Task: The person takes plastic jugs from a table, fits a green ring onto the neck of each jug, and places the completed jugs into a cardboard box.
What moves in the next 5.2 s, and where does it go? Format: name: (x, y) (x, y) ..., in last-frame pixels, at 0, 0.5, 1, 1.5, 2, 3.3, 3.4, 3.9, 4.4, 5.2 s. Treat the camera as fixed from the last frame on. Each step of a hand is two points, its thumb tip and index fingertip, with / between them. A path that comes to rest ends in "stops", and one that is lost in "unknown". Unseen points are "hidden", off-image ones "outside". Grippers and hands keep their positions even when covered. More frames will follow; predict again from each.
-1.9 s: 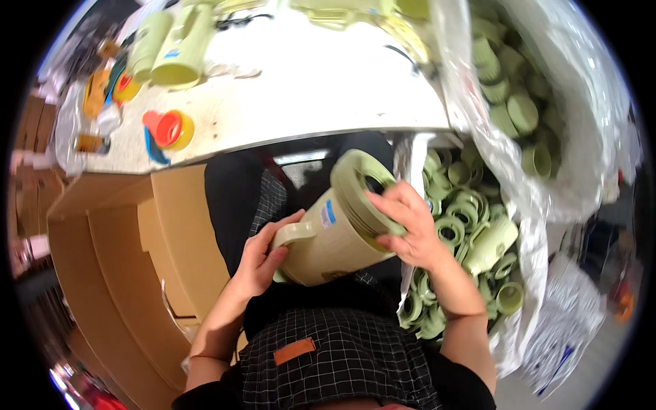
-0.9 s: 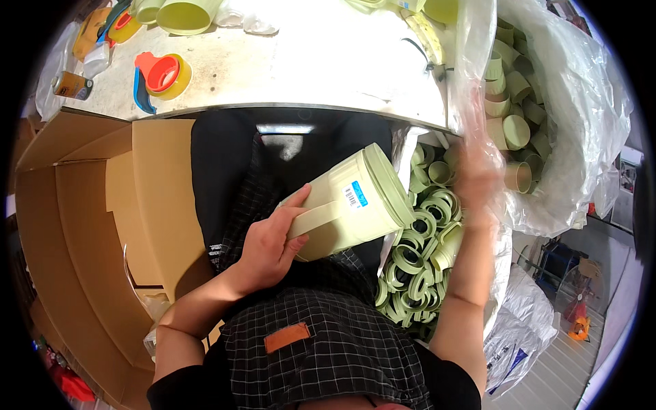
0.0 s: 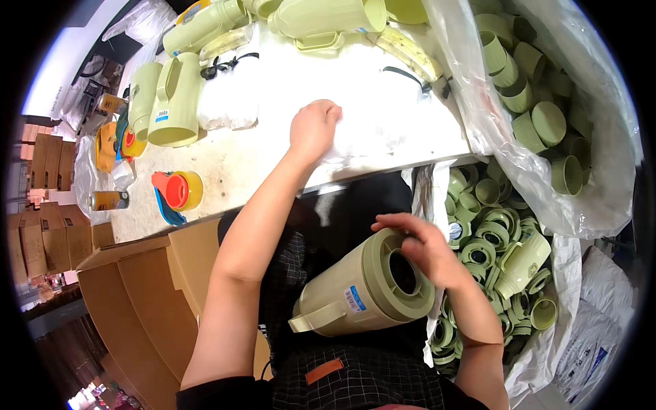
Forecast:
pale green plastic jug: (354, 292) (353, 295) (353, 295) (190, 315) (240, 374) hidden hidden hidden hidden hidden
pale green plastic jug: (176, 99) (176, 99) (176, 99) (176, 99) (176, 99) (259, 183) (289, 218) (316, 265) (356, 279) (354, 286)
green threaded ring: (400, 274) (397, 276) (397, 276) (145, 293) hidden hidden hidden hidden hidden hidden
green ribbed cup cap: hidden hidden hidden hidden hidden (458, 134) (392, 178) (356, 304) hidden hidden
clear plastic bag: (338, 128) (356, 166) (382, 214) (176, 302) (241, 371) hidden hidden hidden hidden hidden
left hand: (335, 110)/(336, 115) (360, 192)/(367, 198) (344, 275)/(332, 256) (193, 357)/(165, 349) (225, 379)/(223, 371) (181, 238)/(186, 209) (198, 251)/(203, 220) (266, 310)/(240, 278) (321, 313)/(301, 267) (302, 301)/(306, 273)
right hand: (396, 244)/(384, 214) (383, 194)/(388, 180) (425, 260)/(427, 250) (298, 348)/(270, 329) (334, 312)/(326, 306) (484, 159)/(479, 96) (422, 189)/(420, 117) (374, 284)/(343, 287) (455, 292)/(461, 282) (426, 263)/(436, 243)

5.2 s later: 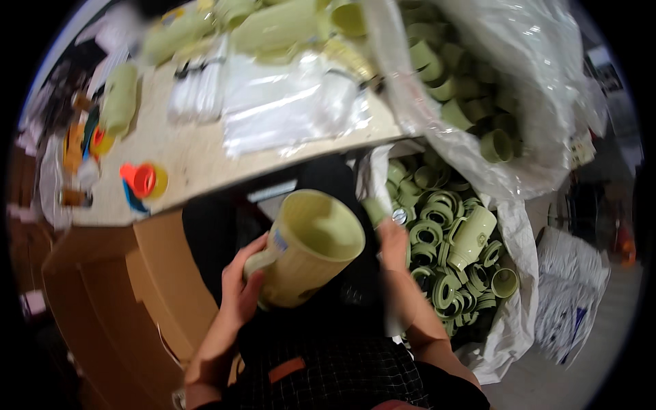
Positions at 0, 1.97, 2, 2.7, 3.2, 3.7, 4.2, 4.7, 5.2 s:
pale green plastic jug: (308, 249) (310, 256) (311, 255) (315, 260) (315, 262) (315, 262) (315, 262) (265, 240) (202, 366)
green threaded ring: (375, 215) (350, 228) (350, 226) (345, 224) (349, 227) (349, 227) (349, 227) (249, 201) (193, 337)
green ribbed cup cap: hidden hidden hidden hidden hidden hidden (266, 296) (224, 363) (206, 393)
clear plastic bag: hidden (280, 120) (280, 120) (268, 103) (284, 117) (298, 123) (333, 140) (254, 197) (202, 358)
left hand: (261, 269)/(262, 242) (288, 110)/(284, 112) (289, 109)/(286, 111) (295, 103)/(292, 103) (338, 151)/(335, 156) (344, 165)/(338, 171) (311, 166)/(305, 158) (259, 297)/(232, 279) (189, 384)/(191, 380)
right hand: (372, 229)/(379, 212) (334, 217)/(320, 190) (334, 216)/(321, 190) (331, 189)/(324, 190) (339, 161)/(348, 152) (369, 152)/(361, 148) (404, 170)/(401, 170) (303, 288)/(292, 263) (274, 338)/(244, 325)

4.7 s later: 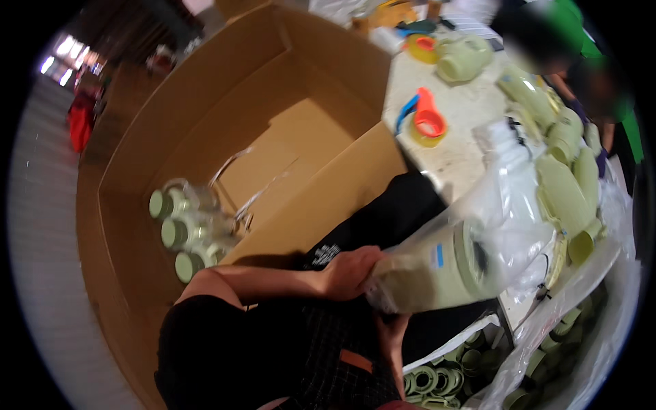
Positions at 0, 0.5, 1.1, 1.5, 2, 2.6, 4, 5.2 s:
pale green plastic jug: (428, 272) (231, 204) (214, 223) hidden hidden hidden hidden hidden
pale green plastic jug: (562, 195) (562, 195) (562, 195) (558, 204) (404, 311) (436, 244) (434, 301) (421, 310)
green threaded ring: (474, 258) (266, 194) hidden hidden hidden hidden hidden hidden
green ribbed cup cap: (257, 239) (197, 210) (217, 224) hidden hidden hidden hidden hidden
green ribbed cup cap: hidden hidden hidden hidden hidden (510, 348) (417, 314) hidden
clear plastic bag: (461, 251) (239, 203) (205, 222) hidden hidden hidden hidden hidden
left hand: (377, 281)/(392, 254) (205, 192)/(209, 193) (219, 189)/(217, 174) (464, 215)/(491, 204) (416, 271)/(420, 271) (420, 196)/(427, 204) (426, 300)/(478, 283) (407, 306)/(435, 281)
right hand: (380, 310)/(399, 292) (335, 305)/(341, 272) (551, 287)/(557, 302) (555, 211)/(554, 217) (571, 314)/(580, 304) (501, 351)/(523, 359) (403, 362)/(403, 369) (445, 343)/(472, 325)

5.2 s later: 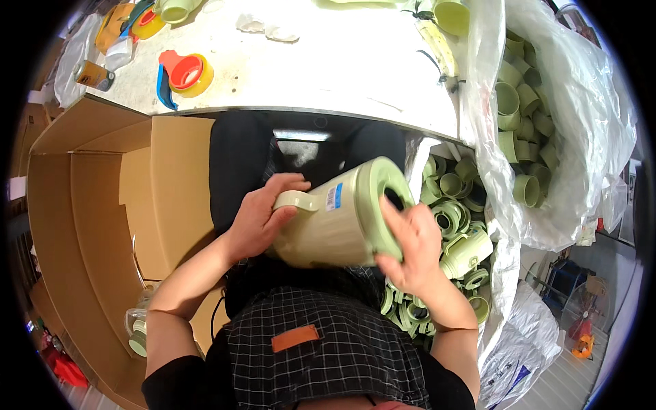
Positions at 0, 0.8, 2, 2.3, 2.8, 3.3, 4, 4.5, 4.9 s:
pale green plastic jug: (330, 220) (343, 212) (349, 206) (327, 203) (135, 242) (174, 283) hidden hidden hidden
pale green plastic jug: outside outside outside outside outside outside (345, 180) (312, 173) (303, 184)
green threaded ring: (387, 208) (390, 210) (379, 198) (364, 190) (143, 186) hidden hidden hidden hidden
green ribbed cup cap: hidden (294, 213) hidden hidden (133, 301) (174, 291) hidden hidden hidden
green ribbed cup cap: hidden hidden hidden hidden hidden hidden hidden (502, 182) (405, 207)
clear plastic bag: hidden (352, 70) (396, 147) (358, 181) (140, 239) (171, 271) hidden hidden hidden
left hand: (313, 231)/(314, 186) (373, 76)/(369, 73) (354, 129)/(354, 118) (292, 235)/(289, 194) (116, 269)/(123, 255) (163, 271)/(165, 269) (298, 116)/(300, 92) (239, 151)/(254, 148) (237, 161)/(255, 158)
right hand: (378, 233)/(391, 187) (391, 202)/(396, 153) (436, 181)/(430, 179) (335, 250)/(347, 222) (240, 316)/(193, 275) (399, 59)/(415, 48) (400, 100)/(389, 103) (504, 188)/(513, 184) (439, 223)/(424, 174)

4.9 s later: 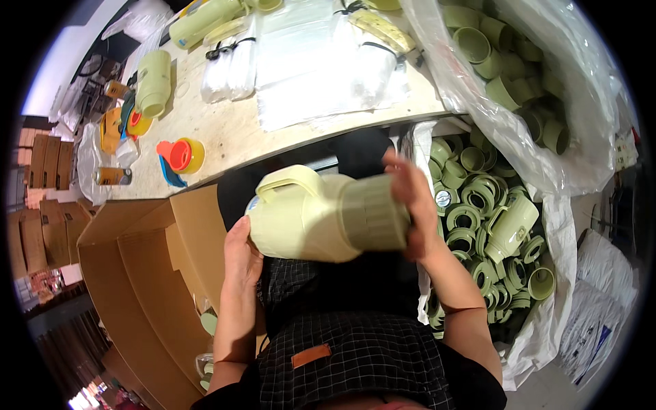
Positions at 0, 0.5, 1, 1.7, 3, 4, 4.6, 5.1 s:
pale green plastic jug: (305, 215) (263, 190) (339, 216) (341, 230) (327, 228) (337, 214) (318, 230) (172, 287)
green threaded ring: hidden hidden (462, 218) (371, 195) (373, 209) (374, 189) (348, 200) (162, 256)
green ribbed cup cap: (375, 212) (368, 201) (315, 273) hidden (278, 255) hidden hidden (184, 328)
clear plastic bag: hidden hidden hidden hidden (309, 90) (345, 111) (328, 197) (172, 283)
left hand: (239, 215)/(255, 207) (177, 211)/(193, 194) (334, 213)/(328, 155) (304, 251)/(309, 221) (336, 104)/(334, 99) (323, 128)/(333, 145) (299, 276)/(283, 241) (163, 310)/(172, 298)
right hand: (415, 217)/(390, 169) (513, 198)/(497, 155) (460, 232)/(462, 222) (395, 235)/(394, 178) (365, 193)/(351, 160) (392, 143)/(392, 134) (351, 265)/(349, 243) (269, 326)/(237, 308)

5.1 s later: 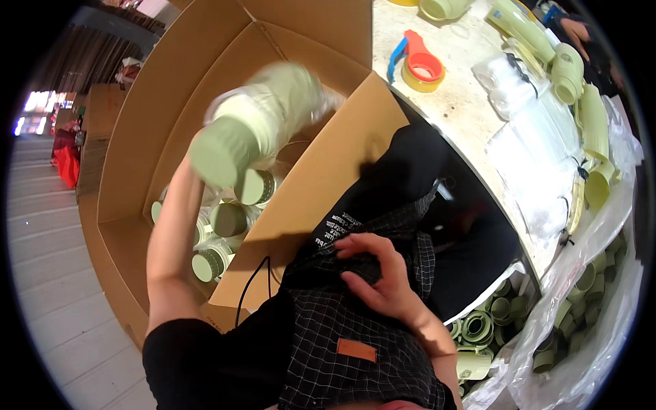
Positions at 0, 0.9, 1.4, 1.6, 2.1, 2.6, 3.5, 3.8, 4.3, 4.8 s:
pale green plastic jug: (472, 364) (460, 363) (458, 332) (449, 273) (453, 234) (528, 292) (466, 252) (465, 277) (453, 276) (447, 287)
green threaded ring: hidden hidden hidden hidden hidden hidden (470, 302) (511, 311) (495, 300) (486, 319)
green ribbed cup cap: hidden (486, 304) (486, 304) (485, 301) (486, 286) (483, 334) (414, 268) (416, 269) (415, 256) (414, 243)
left hand: (228, 116)/(246, 118) (285, 56)/(277, 42) (466, 290)/(471, 275) (437, 210)/(435, 207) (429, 181)/(433, 187) (531, 248)/(519, 228) (436, 219)/(437, 208) (435, 251)/(450, 241) (436, 258)/(449, 247) (415, 289)/(439, 273)
right hand: (350, 275)/(357, 236) (441, 355)/(447, 380) (459, 341)/(466, 323) (474, 300)/(478, 301) (506, 310)/(510, 282) (466, 302)/(472, 292) (474, 304)/(491, 304) (499, 321)/(508, 306) (467, 331)/(491, 300) (561, 314)/(540, 283)

